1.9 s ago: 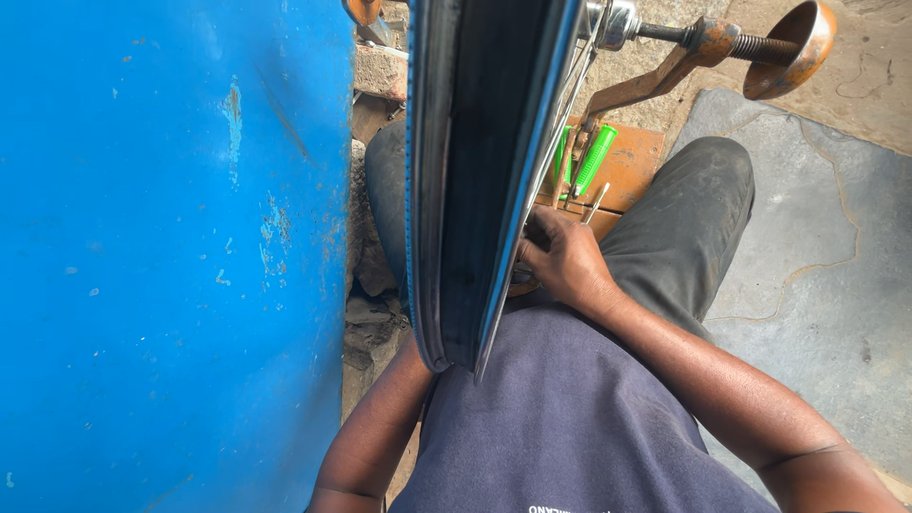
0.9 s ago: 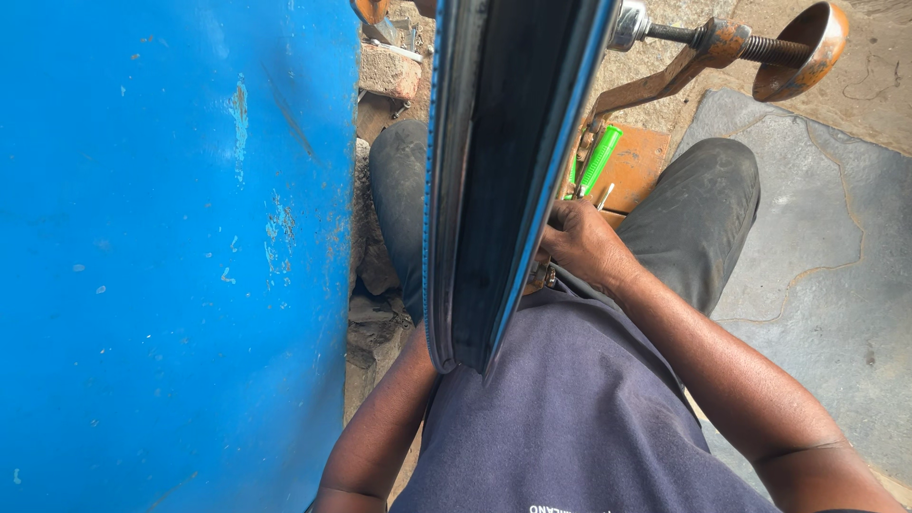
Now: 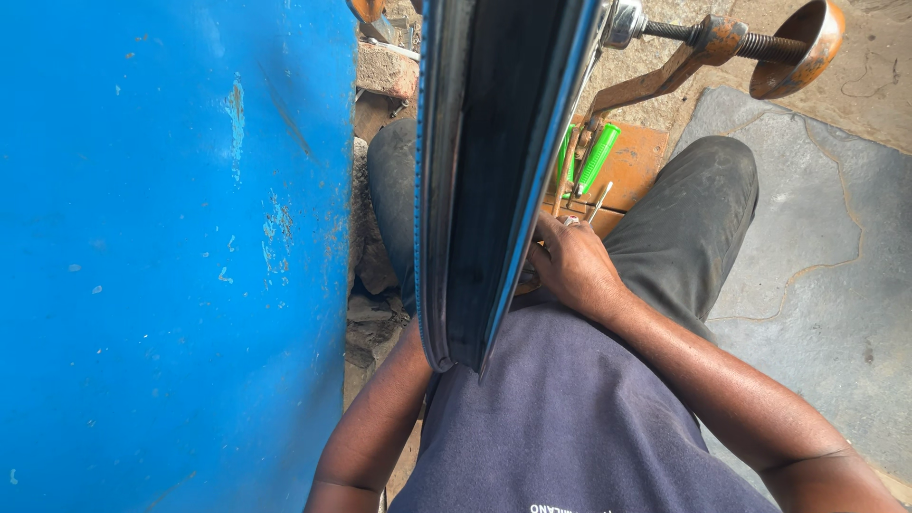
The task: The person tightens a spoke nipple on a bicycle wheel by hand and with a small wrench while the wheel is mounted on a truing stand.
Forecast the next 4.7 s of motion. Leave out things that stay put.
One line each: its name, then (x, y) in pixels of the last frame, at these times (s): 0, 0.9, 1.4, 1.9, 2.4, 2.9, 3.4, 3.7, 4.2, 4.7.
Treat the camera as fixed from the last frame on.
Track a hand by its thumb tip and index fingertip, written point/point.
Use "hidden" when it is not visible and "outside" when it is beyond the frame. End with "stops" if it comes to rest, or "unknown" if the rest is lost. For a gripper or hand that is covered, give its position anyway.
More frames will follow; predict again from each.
right hand: (523, 245)/(528, 231) (528, 233)/(517, 231) (534, 220)/(527, 206) (543, 220)/(544, 201) (516, 229)/(528, 208) (519, 249)/(533, 218) (511, 250)/(528, 223) (508, 255)/(521, 222) (528, 229)/(525, 209) (554, 210)/(558, 201)

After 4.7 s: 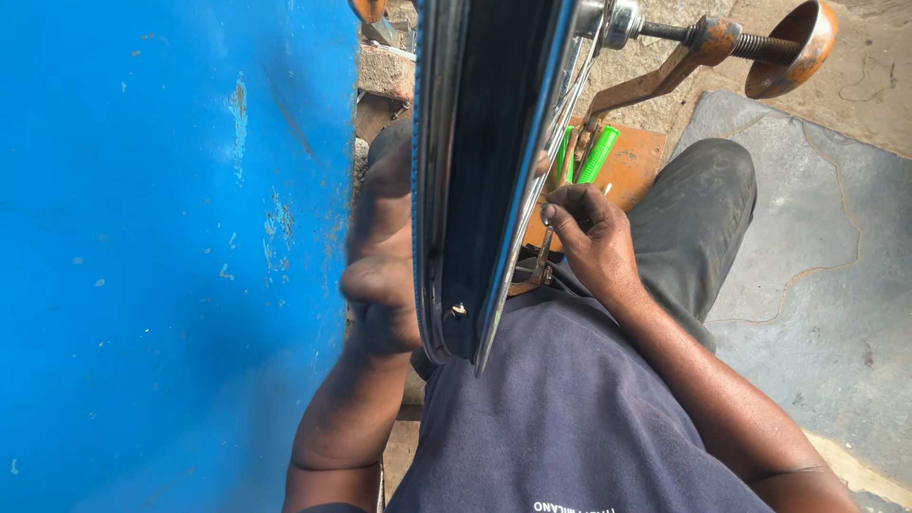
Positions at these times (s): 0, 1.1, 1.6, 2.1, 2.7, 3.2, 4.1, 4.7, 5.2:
bicycle wheel with blue-edged rim: hidden (452, 165) (448, 165) (451, 166) (444, 164) (458, 160) (479, 161) (500, 164) (511, 170)
small round metal spoke wrench: (550, 218) (592, 226) (592, 229) (593, 231) (563, 230) (527, 239) hidden hidden hidden
right hand: (547, 211)/(552, 202) (597, 220)/(595, 213) (595, 221)/(595, 216) (596, 223)/(594, 219) (561, 229)/(564, 212) (524, 235)/(521, 215) (507, 251)/(522, 237) (543, 226)/(544, 208) (510, 259)/(511, 259)

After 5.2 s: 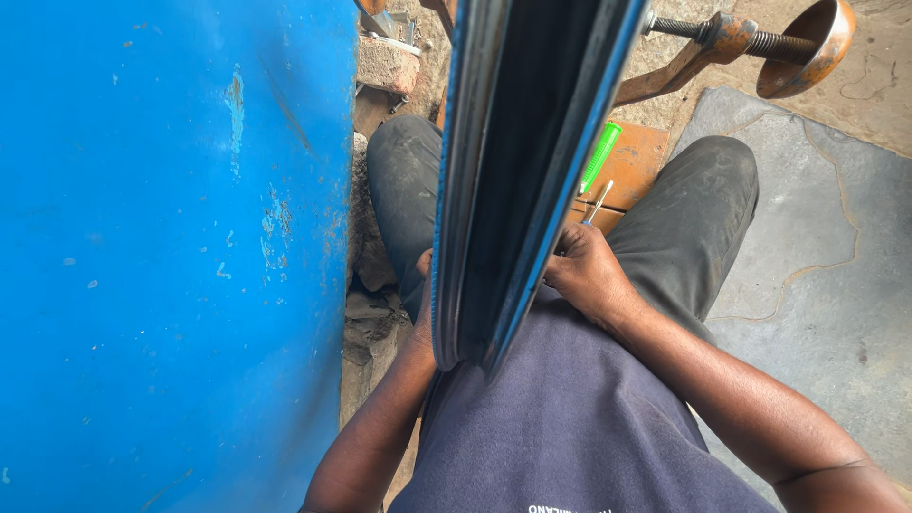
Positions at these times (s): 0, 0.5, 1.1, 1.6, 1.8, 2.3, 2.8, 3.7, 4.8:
bicycle wheel with blue-edged rim: (520, 164) (544, 164) (537, 161) (532, 163) (532, 164) (522, 170) (499, 157) (478, 154) (378, 191)
small round metal spoke wrench: hidden hidden hidden hidden hidden (566, 225) (584, 217) (605, 217) (507, 322)
left hand: (491, 275)/(482, 253) (492, 268)/(485, 246) (445, 243)/(425, 249) (489, 250)/(476, 231) (487, 269)/(479, 246) (445, 263)/(475, 167) (456, 238)/(476, 188) (469, 280)/(466, 254) (371, 367)/(360, 352)
right hand: (519, 255)/(519, 255) (532, 250)/(536, 254) (523, 269)/(523, 261) (523, 260)/(520, 242) (532, 243)/(532, 240) (565, 218)/(558, 209) (598, 211)/(589, 198) (620, 209)/(608, 197) (452, 349)/(454, 345)

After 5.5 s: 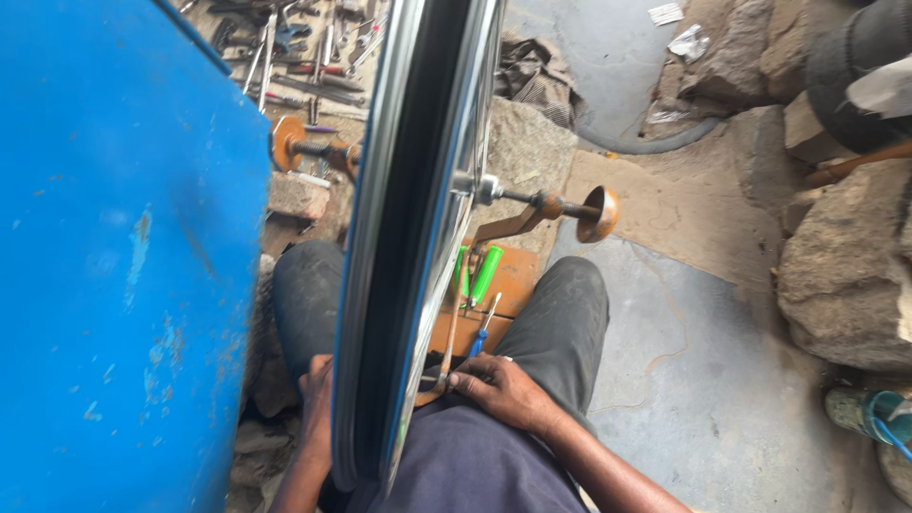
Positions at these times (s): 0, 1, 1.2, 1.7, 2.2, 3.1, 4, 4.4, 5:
bicycle wheel with blue-edged rim: (413, 228) (561, 180) (564, 181) (556, 187) (534, 188) (573, 186) (556, 190) (561, 192) (573, 192)
left hand: (372, 385)/(369, 370) (451, 334)/(464, 315) (452, 331)/(463, 315) (466, 352)/(462, 335) (429, 312)/(439, 293) (487, 265)/(484, 252) (496, 277)/(479, 240) (487, 259)/(472, 231) (476, 266)/(479, 251)
right hand: (452, 378)/(454, 380) (530, 317)/(534, 304) (531, 318)/(536, 307) (544, 298)/(542, 291) (518, 275)/(518, 272) (523, 286)/(519, 283) (511, 267)/(507, 270) (543, 281)/(543, 277) (517, 294)/(516, 286)

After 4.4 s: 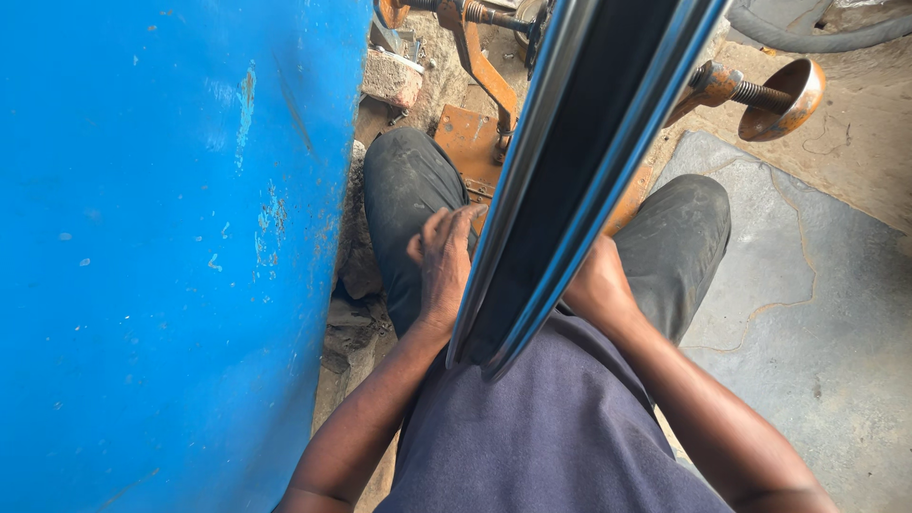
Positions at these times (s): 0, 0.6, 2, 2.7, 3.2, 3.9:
bicycle wheel with blue-edged rim: (573, 171) (586, 171) (586, 175) (600, 176) (591, 176) (599, 176)
left hand: (495, 237)/(480, 208) (484, 242)/(486, 229) stops
right hand: (549, 262)/(549, 257) (524, 272)/(522, 265) (526, 279)/(524, 280) (531, 283)/(532, 281) (535, 278)/(535, 278) (541, 282)/(541, 281)

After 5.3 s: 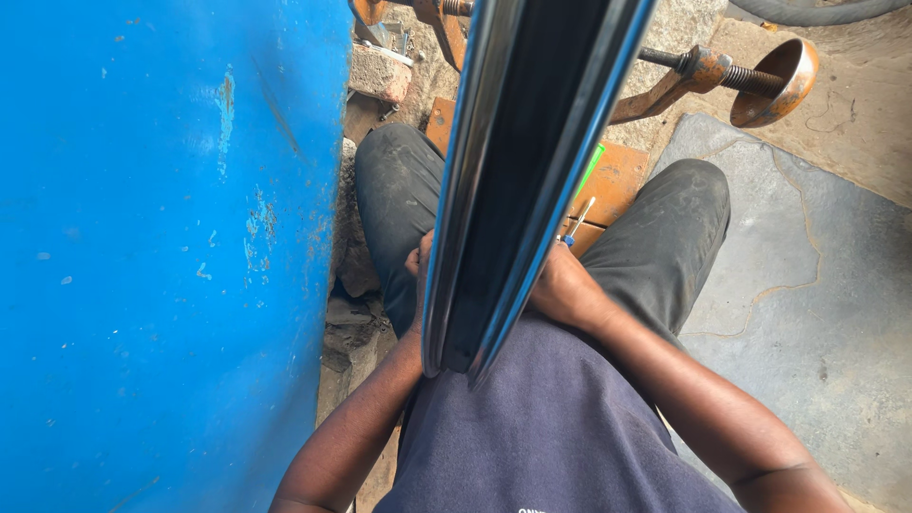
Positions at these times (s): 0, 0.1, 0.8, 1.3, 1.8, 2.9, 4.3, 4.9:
bicycle wheel with blue-edged rim: (517, 171) (527, 168) (508, 164) (493, 161) (491, 165) (508, 165) (493, 165) (497, 165)
left hand: (456, 257)/(433, 276) (455, 253)/(434, 266) (481, 285)/(501, 258) (459, 268)/(483, 271) (507, 282)/(515, 268) (489, 266)/(491, 249) (456, 244)/(467, 233) (458, 257)/(465, 248)
right hand: (514, 277)/(510, 272) (515, 268)/(515, 268) (558, 248)/(554, 228) (561, 263)/(554, 247) (536, 276)/(523, 247) (530, 254)/(524, 248) (596, 254)/(587, 220) (539, 291)/(542, 283)

